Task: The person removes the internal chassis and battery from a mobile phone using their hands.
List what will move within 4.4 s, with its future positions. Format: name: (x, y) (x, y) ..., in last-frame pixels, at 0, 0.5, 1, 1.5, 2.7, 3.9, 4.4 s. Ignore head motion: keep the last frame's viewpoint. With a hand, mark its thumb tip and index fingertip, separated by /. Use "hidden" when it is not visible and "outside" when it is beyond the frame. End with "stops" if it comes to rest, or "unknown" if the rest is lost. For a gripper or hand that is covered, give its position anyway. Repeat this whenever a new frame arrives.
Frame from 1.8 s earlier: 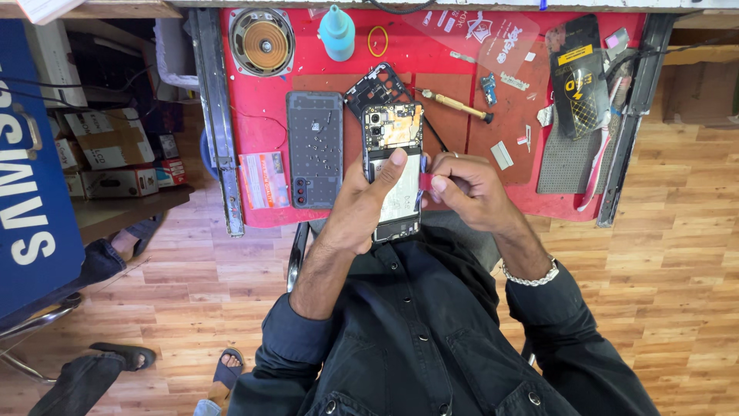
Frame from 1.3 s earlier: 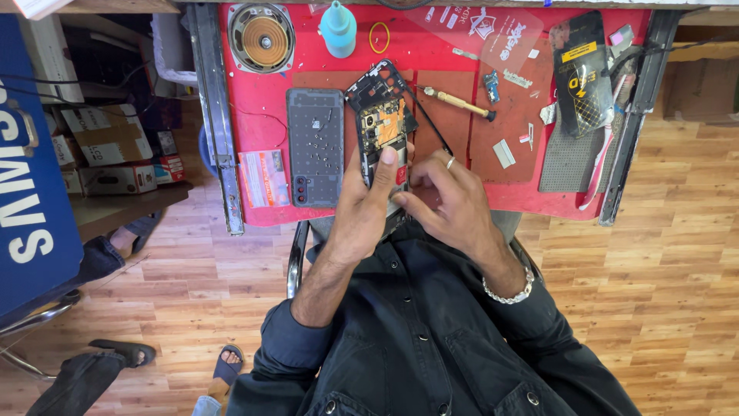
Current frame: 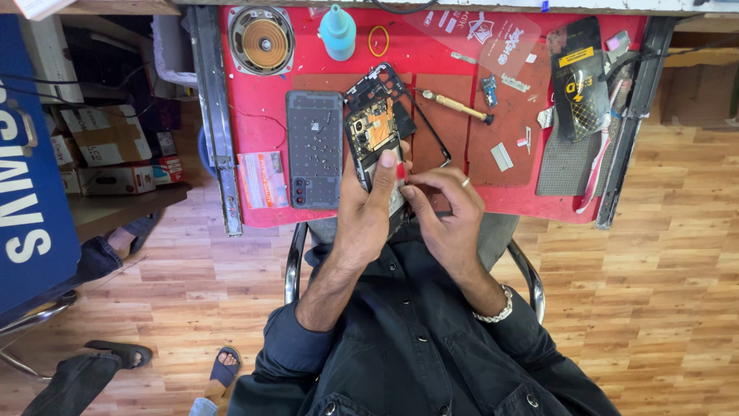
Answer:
opened smartphone with exposed battery: (380, 159) (380, 168) (392, 173) (392, 181) (420, 188) (424, 188) (395, 197)
left hand: (388, 156)/(391, 136) (383, 157)/(390, 142) (381, 166)/(408, 153) (372, 161)/(416, 140) (402, 213)/(437, 161) (402, 198)/(436, 170) (334, 162)/(424, 148)
right hand: (406, 186)/(413, 176) (415, 184)/(417, 181) (411, 178)/(424, 180) (397, 209)/(428, 192) (441, 190)/(468, 174) (446, 182)/(459, 168) (458, 188)/(463, 173)

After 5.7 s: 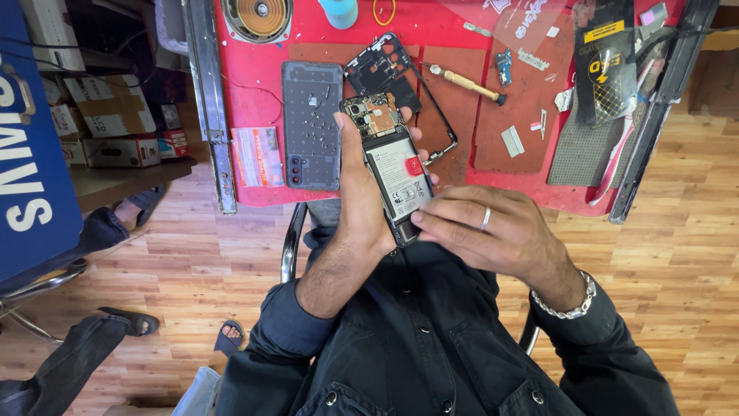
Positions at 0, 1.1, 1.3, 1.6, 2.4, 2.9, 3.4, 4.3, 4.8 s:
opened smartphone with exposed battery: (390, 169) (400, 166) (403, 166) (406, 163) (401, 160) (404, 161) (394, 147) (297, 154) (225, 177)
small black loudspeaker module: hidden hidden hidden hidden hidden hidden hidden (466, 154) (355, 107)
left hand: (334, 121)/(407, 111) (352, 117)/(415, 115) (359, 117)/(418, 116) (369, 116)/(422, 120) (356, 112)/(416, 113) (359, 111)/(423, 116) (333, 108)/(412, 89) (217, 132)/(307, 98) (131, 176)/(209, 122)
right hand: (422, 234)/(418, 220) (425, 248)/(415, 231) (425, 242)/(412, 230) (417, 249)/(407, 229) (416, 242)/(399, 227) (418, 246)/(403, 226) (421, 240)/(400, 222) (479, 167)/(497, 133) (363, 124)/(366, 94)

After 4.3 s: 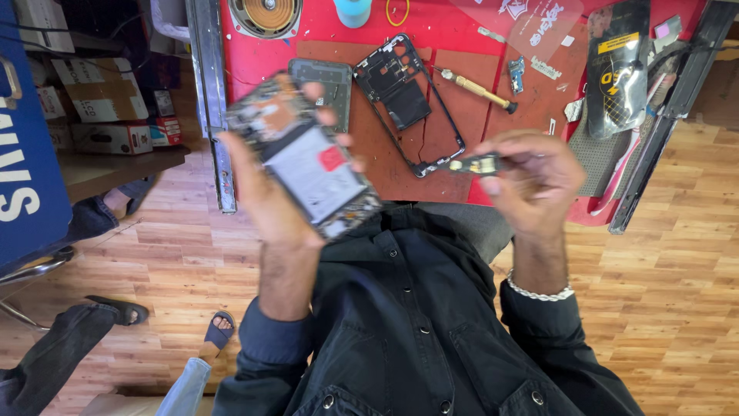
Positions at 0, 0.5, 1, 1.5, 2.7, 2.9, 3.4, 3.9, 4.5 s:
opened smartphone with exposed battery: (303, 159) (225, 179) (228, 178) (306, 166) (379, 187) (376, 183) (382, 185) (391, 173) (379, 178)
small black loudspeaker module: (476, 164) (360, 112) (316, 75) stops
left hand: (219, 134)/(315, 101) (125, 177)/(210, 121) (139, 173)/(217, 112) (255, 147)/(318, 106) (344, 156)/(400, 132) (346, 156)/(398, 129) (381, 157)/(406, 132) (395, 156)/(412, 126) (347, 158)/(404, 130)
right hand: (488, 178)/(507, 145) (370, 129)/(375, 98) (341, 89)/(336, 60) (358, 195)/(385, 159) (430, 185)/(433, 192) (404, 208)/(429, 197) (409, 185)/(424, 189) (425, 166)/(434, 180) (424, 190)/(429, 197)

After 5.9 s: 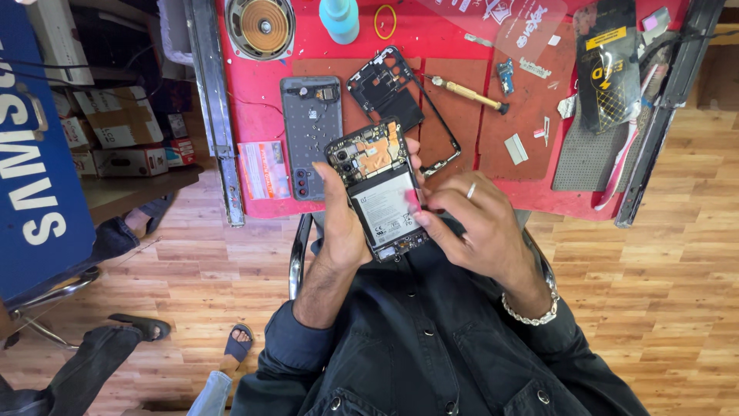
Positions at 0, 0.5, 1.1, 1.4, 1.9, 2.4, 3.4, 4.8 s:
opened smartphone with exposed battery: (379, 192) (381, 195) (390, 191) (371, 189) (366, 186) (412, 178) (402, 177) (440, 98)
left hand: (308, 171)/(405, 144) (319, 155)/(407, 148) (329, 153)/(409, 138) (300, 160)/(385, 132) (297, 162)/(377, 126) (353, 151)/(436, 112) (354, 149)/(433, 125) (410, 155)/(397, 85)
right hand: (417, 215)/(434, 209) (419, 217)/(429, 220) (437, 196)/(440, 205) (468, 182)/(463, 198) (445, 170)/(438, 178) (455, 171)/(450, 146) (443, 161)/(440, 146) (480, 139)/(468, 91)

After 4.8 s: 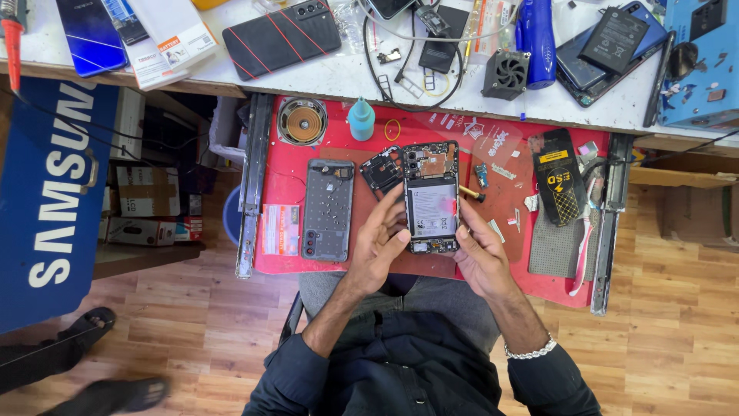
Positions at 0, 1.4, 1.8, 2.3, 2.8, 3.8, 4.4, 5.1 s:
opened smartphone with exposed battery: (432, 198) (398, 216) (395, 211) (380, 204) (382, 207) (381, 208) stops
gold screwdriver: (469, 192) (469, 192) (469, 192) (469, 192) (469, 192) (450, 185) (517, 183) (516, 186)
black phone chassis frame: (389, 177) (389, 177) (389, 177) (389, 177) (389, 177) (389, 177) (389, 177) (415, 194)
left hand: (408, 234)/(401, 186) (380, 214)/(382, 178) (380, 214)/(378, 176) (358, 213)/(359, 173) (358, 217)/(359, 175) (356, 214)/(368, 175) (357, 217)/(365, 176) (347, 221)/(360, 178)
right hand: (463, 231)/(453, 197) (482, 223)/(471, 219) (508, 214)/(496, 210) (558, 212)/(556, 199) (496, 241)/(505, 235) (447, 184)/(449, 178) (512, 178)/(521, 179) (414, 231)/(451, 179)

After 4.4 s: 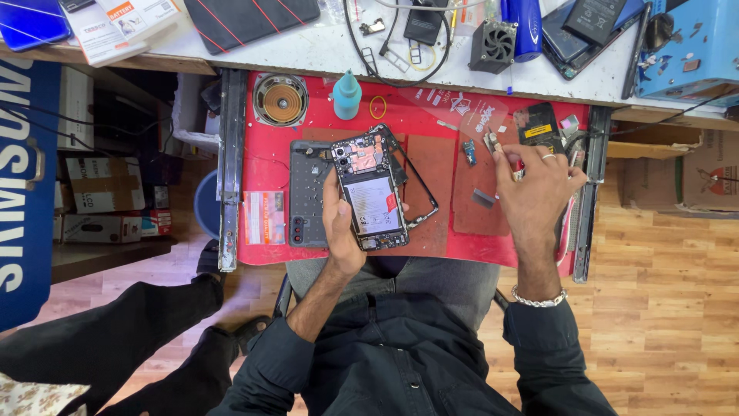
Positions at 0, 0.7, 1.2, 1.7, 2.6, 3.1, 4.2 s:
opened smartphone with exposed battery: (369, 192) (365, 193) (370, 193) (366, 190) (337, 190) stops
gold screwdriver: (503, 158) (504, 161) (504, 152) (506, 159) (485, 194) (518, 206) (530, 182)
black phone chassis frame: (403, 180) (406, 174) (430, 169) stops
left hand: (345, 201)/(349, 157) (335, 206)/(343, 160) (337, 199)/(347, 167) (368, 213)/(395, 202) (468, 215)/(472, 199) (490, 181)/(488, 178) (440, 202)/(437, 197)
right hand: (496, 154)/(504, 155) (402, 213)/(439, 157) (467, 163)/(484, 151) (497, 162)/(506, 152) (487, 200)/(487, 182) (518, 210)/(515, 190) (526, 181)/(537, 167)

